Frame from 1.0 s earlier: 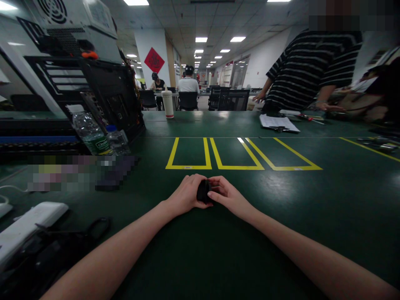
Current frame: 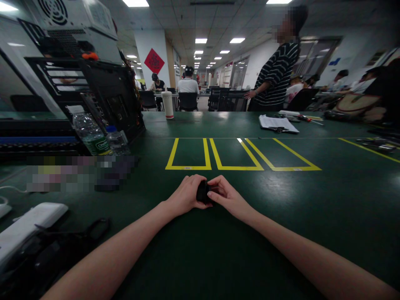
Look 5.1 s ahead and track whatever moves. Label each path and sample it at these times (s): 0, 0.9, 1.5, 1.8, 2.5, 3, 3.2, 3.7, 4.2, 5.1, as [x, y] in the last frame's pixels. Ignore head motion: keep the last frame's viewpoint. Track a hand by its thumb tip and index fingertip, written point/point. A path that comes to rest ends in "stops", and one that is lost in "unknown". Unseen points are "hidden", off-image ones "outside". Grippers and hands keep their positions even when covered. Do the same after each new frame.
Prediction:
right hand: [210, 194]/[208, 186] [210, 201]/[210, 188] [210, 202]/[212, 187] [207, 200]/[207, 185] [207, 195]/[207, 188] stops

